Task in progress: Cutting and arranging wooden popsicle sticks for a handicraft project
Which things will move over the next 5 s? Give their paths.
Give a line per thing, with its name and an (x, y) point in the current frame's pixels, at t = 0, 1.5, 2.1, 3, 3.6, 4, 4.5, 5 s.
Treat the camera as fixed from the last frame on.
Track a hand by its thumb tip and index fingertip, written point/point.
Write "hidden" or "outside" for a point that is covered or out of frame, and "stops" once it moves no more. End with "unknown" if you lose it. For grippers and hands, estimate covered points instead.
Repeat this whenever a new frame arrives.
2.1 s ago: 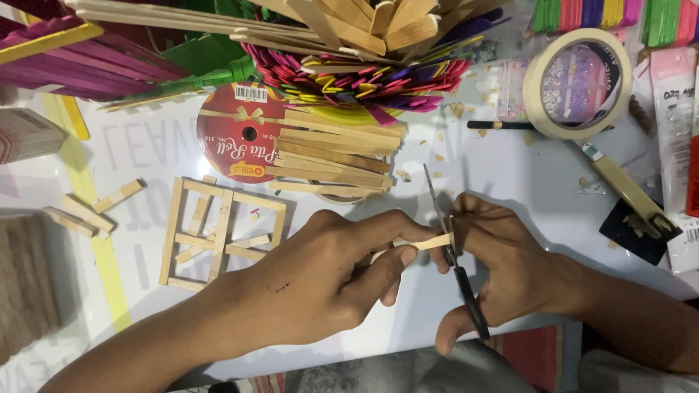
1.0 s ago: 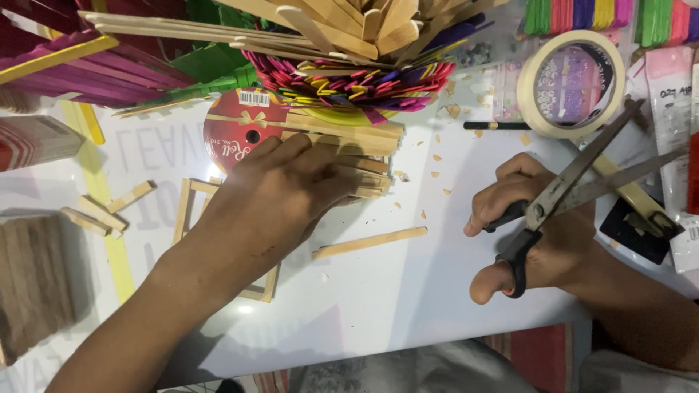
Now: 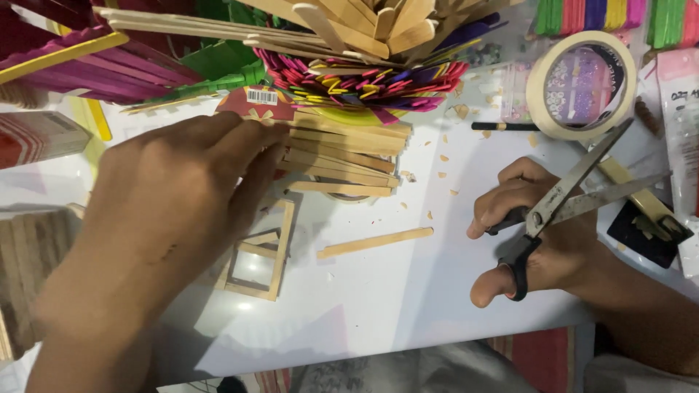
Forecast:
black-handled scissors: (536, 218) (537, 203) (471, 226) (454, 231) (454, 231) (452, 232) (452, 239) (453, 239)
plain wooden popsicle stick: hidden (419, 241) (415, 213) (413, 217) (415, 220) stops
left hand: (265, 153)/(274, 134) (396, 249)/(392, 244) (413, 221)/(431, 203) (405, 227)/(433, 203) (407, 230)/(437, 209) (408, 230)/(439, 208) (407, 231)/(442, 207) (406, 231)/(436, 209)
right hand: (479, 308)/(489, 218) (486, 302)/(485, 208) (457, 327)/(462, 247) (442, 330)/(444, 251) (446, 337)/(446, 255) (445, 338)/(442, 258) (433, 338)/(442, 251) (430, 336)/(450, 255)

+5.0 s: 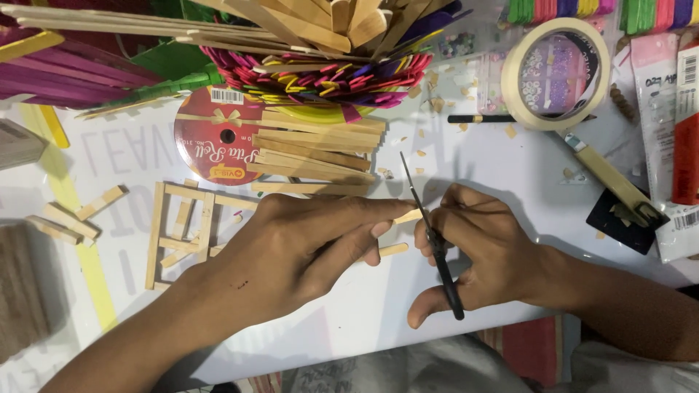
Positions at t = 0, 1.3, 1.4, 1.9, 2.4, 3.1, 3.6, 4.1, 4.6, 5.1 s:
black-handled scissors: (431, 235) (476, 220) (493, 218) (487, 197) (482, 222) (437, 234) stops
plain wooden popsicle stick: (391, 223) (394, 224) (394, 222) (378, 209) (413, 240) (382, 220) (389, 224) (394, 226) stops
left hand: (378, 231)/(409, 207) (384, 235)/(419, 202) (384, 238)/(414, 207) (373, 217)/(351, 209) (394, 251)/(399, 238) (372, 233)/(403, 200) (378, 236)/(408, 209) stops
right hand: (411, 335)/(429, 252) (437, 321)/(432, 242) (464, 325)/(441, 225) (423, 230)/(445, 209) (416, 240)/(446, 229) (405, 293)/(437, 253) (401, 294)/(438, 256) (402, 294)/(446, 258) (410, 310)/(435, 264) (400, 299)/(442, 258)

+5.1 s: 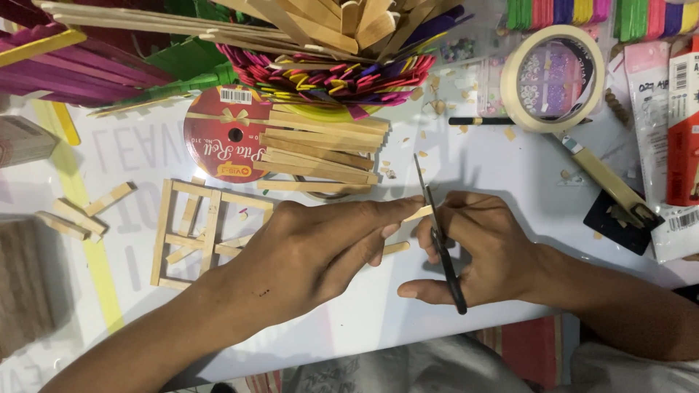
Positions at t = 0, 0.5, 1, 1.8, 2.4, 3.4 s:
black-handled scissors: (437, 231) (436, 237) (437, 239) (435, 231) (435, 233) (493, 209)
plain wooden popsicle stick: (401, 221) (403, 227) (403, 226) (400, 222) (397, 222) (364, 190)
left hand: (379, 231)/(412, 203) (384, 239)/(414, 209) (382, 235)/(413, 210) (379, 232)/(413, 201) (375, 229)/(408, 204) (354, 201)/(372, 179)
right hand: (400, 295)/(442, 255) (409, 315)/(439, 260) (423, 335)/(433, 263) (412, 326)/(427, 252) (413, 327)/(439, 259) (447, 295)/(455, 222)

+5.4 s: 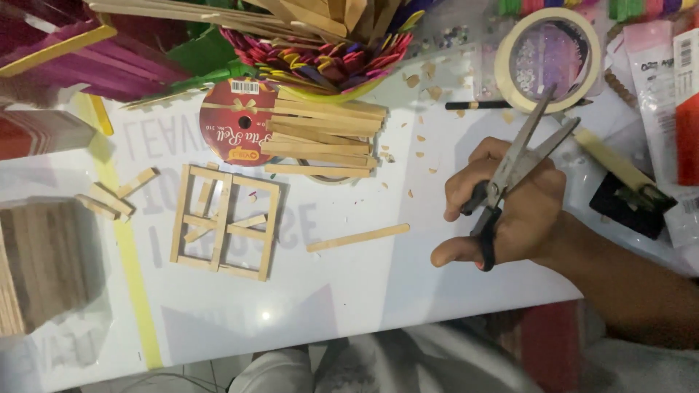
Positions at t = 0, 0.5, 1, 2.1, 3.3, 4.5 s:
black-handled scissors: (494, 193) (482, 200) (417, 228) (388, 237) (447, 191) (439, 195)
plain wooden popsicle stick: (358, 237) (358, 237) (358, 237) hidden (375, 167) (374, 165)
right hand: (432, 266)/(452, 208) (427, 268)/(449, 211) (397, 242)/(417, 221) (411, 223)/(418, 229) (413, 244)/(431, 212) (408, 262)/(433, 220)

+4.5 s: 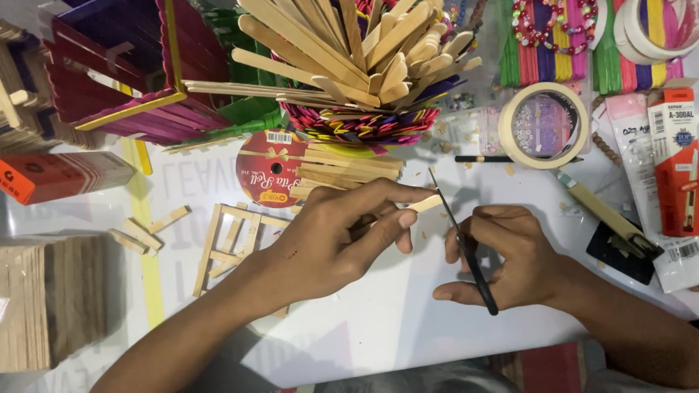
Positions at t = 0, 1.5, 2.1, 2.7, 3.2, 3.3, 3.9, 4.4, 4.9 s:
plain wooden popsicle stick: (407, 210) (420, 208) stops
left hand: (408, 218)/(431, 199) (417, 210)/(438, 203) (417, 213)/(433, 212) (422, 215)/(442, 209) (421, 216)/(438, 208) (421, 215)/(437, 210) (419, 215)/(442, 205) (419, 214)/(441, 196) (419, 215)/(438, 205)
right hand: (434, 299)/(455, 260) (426, 293)/(452, 253) (430, 318)/(450, 258) (448, 331)/(451, 268) (445, 330)/(451, 267) (445, 330)/(450, 268) (441, 328)/(452, 267) (436, 319)/(450, 264) (434, 315)/(451, 258)

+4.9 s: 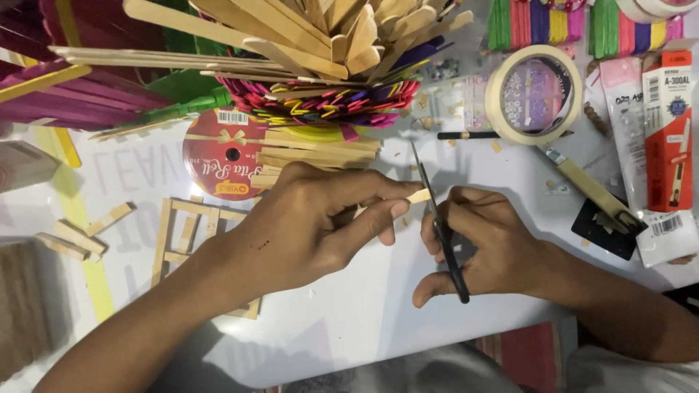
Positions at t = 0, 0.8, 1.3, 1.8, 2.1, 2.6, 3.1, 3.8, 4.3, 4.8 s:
black-handled scissors: (437, 218) (438, 221) (492, 212) (493, 200) (452, 210) (441, 214) (441, 208) stops
plain wooden popsicle stick: (400, 202) (403, 218) (408, 209) (412, 211) (392, 194) (394, 194) (398, 193) (397, 193) (399, 203) (399, 200)
left hand: (400, 208)/(421, 193) (406, 222)/(428, 216) (409, 217)/(395, 200) (393, 221)/(399, 229) (374, 210)/(423, 170) (367, 209)/(428, 169) (345, 214)/(427, 168) (350, 213)/(426, 168) (362, 223)/(429, 180) (376, 218)/(432, 178)
right hand: (418, 310)/(435, 246) (413, 311)/(438, 253) (430, 237)/(450, 213) (429, 230)/(447, 211) (413, 264)/(430, 228) (414, 291)/(425, 238) (416, 293)/(425, 236) (409, 291)/(426, 237) (412, 300)/(426, 234) (410, 291)/(431, 234)

